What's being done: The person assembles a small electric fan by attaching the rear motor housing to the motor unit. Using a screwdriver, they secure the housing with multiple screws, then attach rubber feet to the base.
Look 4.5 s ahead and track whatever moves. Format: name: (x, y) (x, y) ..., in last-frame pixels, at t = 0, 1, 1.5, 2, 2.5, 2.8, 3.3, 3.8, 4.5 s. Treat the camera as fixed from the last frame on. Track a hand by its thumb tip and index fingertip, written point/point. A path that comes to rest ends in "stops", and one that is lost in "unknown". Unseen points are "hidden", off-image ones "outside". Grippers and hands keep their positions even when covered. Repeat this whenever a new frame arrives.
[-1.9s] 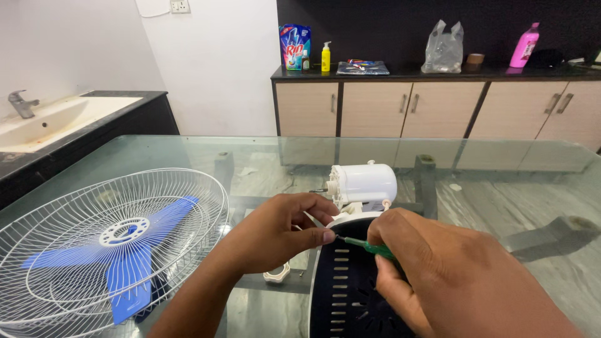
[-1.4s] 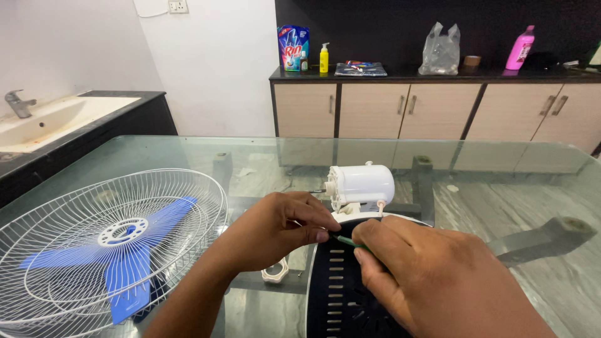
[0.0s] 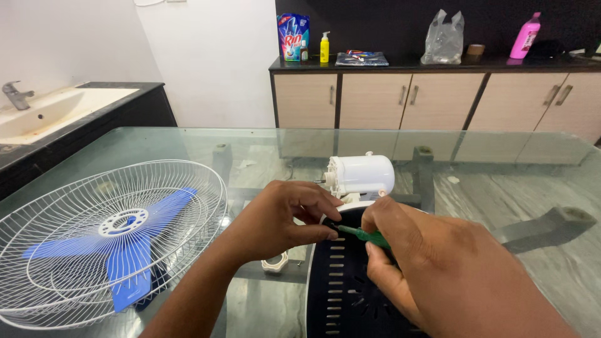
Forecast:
green screwdriver: (371, 238) (368, 237) (367, 233) (365, 238) (361, 237) (363, 249) (355, 235) (360, 239) (355, 245)
white fan body with motor and black base: (361, 252) (359, 252) (358, 251) (358, 253) (354, 256) (356, 260) (357, 265) (360, 266) (353, 268)
right hand: (376, 260)/(388, 234) (371, 256)/(391, 244) (374, 256)/(390, 234) (373, 264)/(383, 231) (353, 252)/(378, 238) (358, 273)/(370, 234) (360, 261)/(377, 245) (368, 265)/(376, 239) (364, 263)/(372, 232)

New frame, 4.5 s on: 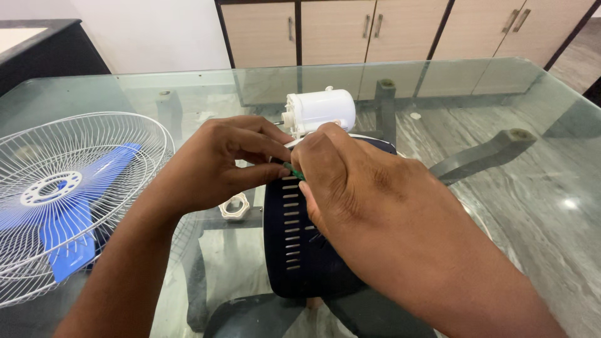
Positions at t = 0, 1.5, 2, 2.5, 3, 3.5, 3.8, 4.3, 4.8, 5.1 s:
green screwdriver: (297, 174) (323, 171) (315, 173) (318, 175) (315, 174) (320, 179) (319, 180) (304, 174) stops
white fan body with motor and black base: (304, 202) (312, 188) (310, 184) (311, 185) (312, 182) (312, 180) (310, 181) (321, 159) (327, 157) (329, 153)
left hand: (284, 174)/(294, 160) (279, 174)/(290, 158) (280, 174)/(293, 154) (282, 174)/(296, 152) (284, 180)/(300, 163) (286, 182)/(303, 162) (286, 186)/(303, 161) (302, 187)/(317, 128) (304, 183)/(327, 133) (306, 183)/(327, 130)
right hand: (309, 192)/(314, 158) (313, 183)/(340, 167) (323, 193)/(334, 174) (320, 192)/(331, 160) (318, 191)/(335, 176) (310, 184)/(334, 184) (322, 196)/(328, 178) (318, 196)/(324, 178) (323, 194)/(328, 176) (318, 198)/(331, 191)

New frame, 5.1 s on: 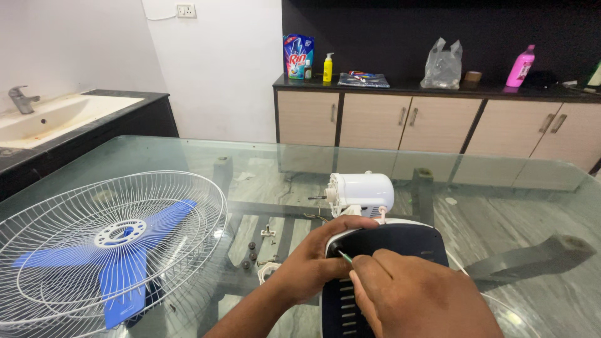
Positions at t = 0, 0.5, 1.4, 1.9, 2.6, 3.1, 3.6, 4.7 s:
green screwdriver: (348, 260) (346, 261) (355, 266) (363, 267) (347, 260) (359, 272) (356, 265) (375, 267)
left hand: (352, 273)/(375, 226) (345, 271)/(371, 228) (355, 272)/(374, 230) (356, 272)/(375, 232) (350, 272)/(376, 228) (355, 272)/(370, 231) (353, 274)/(378, 232) (366, 274)/(382, 231)
right hand: (361, 288)/(373, 283) (353, 281)/(366, 282) (359, 290)/(376, 267) (370, 283)/(394, 291) (351, 282)/(368, 287) (361, 291)/(384, 265) (363, 279)/(387, 290) (375, 278)/(392, 275)

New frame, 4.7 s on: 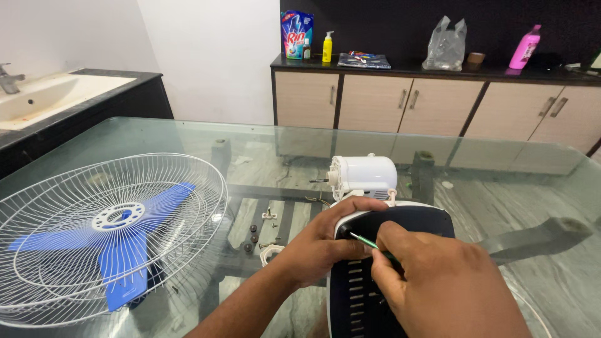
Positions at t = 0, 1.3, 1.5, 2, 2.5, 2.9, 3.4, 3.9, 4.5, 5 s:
green screwdriver: (377, 247) (363, 249) (364, 243) (422, 220) (416, 247) (456, 209) (442, 212) (423, 254) (373, 246) (303, 241)
white fan body with motor and black base: (380, 235) (379, 239) (370, 242) (374, 251) stops
black rubber foot: (248, 248) (248, 248) (248, 248) (248, 248) (248, 248) (248, 248) (248, 248) (233, 252) (244, 236) (286, 266)
left hand: (369, 253)/(385, 210) (364, 259)/(383, 215) (359, 256)/(372, 197) (255, 237)/(261, 232) (257, 235)/(260, 228) (238, 238)/(249, 232) (231, 242)/(238, 232) (235, 257)/(240, 241) (242, 236)/(243, 230) (276, 263)/(281, 257)
right hand: (378, 258)/(394, 255) (375, 255)/(380, 261) (376, 251)/(384, 258) (414, 215)/(395, 200) (380, 247)/(377, 218) (425, 238)/(424, 190) (421, 264)/(421, 216) (404, 300)/(395, 248) (366, 278)/(351, 251) (296, 276)/(289, 250)

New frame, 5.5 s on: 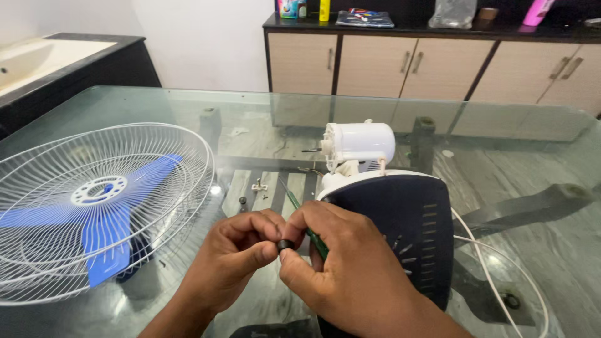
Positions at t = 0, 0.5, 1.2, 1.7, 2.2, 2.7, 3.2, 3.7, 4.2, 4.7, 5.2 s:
green screwdriver: (310, 230) (552, 155) (486, 163) (454, 167) (445, 164) (449, 159) (450, 158) (432, 162) (447, 161) (471, 177) (481, 180)
white fan body with motor and black base: (387, 218) (387, 218) (380, 208) (364, 208) (376, 213) (385, 212) (386, 212) (386, 213) (389, 215) (391, 215) (386, 212)
black rubber foot: (285, 246) (541, 162) (519, 170) (469, 175) (442, 173) (431, 167) (421, 168) (418, 169) (418, 171) (423, 166) (423, 166)
left hand: (274, 247)/(276, 243) (305, 222)/(294, 222) (398, 188)/(398, 170) (371, 186)/(380, 173) (392, 187)/(387, 171) (398, 180)/(391, 158) (398, 179)/(390, 160) (403, 184)/(409, 157) (401, 181)/(413, 162) (404, 184)/(409, 164) (398, 180)/(405, 159)
right hand: (288, 261)/(298, 245) (522, 175)/(523, 164) (468, 187)/(468, 184) (425, 186)/(427, 189) (417, 183)/(417, 183) (418, 178)/(417, 174) (414, 179)/(412, 159) (408, 173)/(403, 171) (414, 171)/(410, 168) (470, 201)/(463, 138) (470, 190)/(468, 173)

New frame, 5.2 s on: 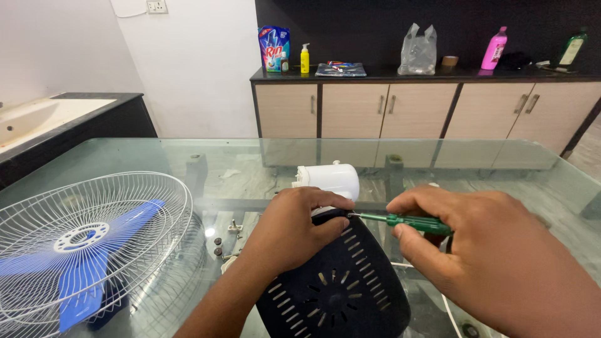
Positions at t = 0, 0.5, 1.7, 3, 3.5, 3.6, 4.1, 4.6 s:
green screwdriver: (408, 223) (401, 222) (392, 224) (404, 218) (396, 214) (405, 221) (394, 217) (397, 219)
right hand: (398, 232)/(401, 216) (393, 234)/(401, 222) (389, 234)/(411, 208) (396, 224)/(410, 222) (395, 223)/(403, 206) (392, 223)/(407, 218) (393, 231)/(408, 212) (393, 229)/(414, 205)

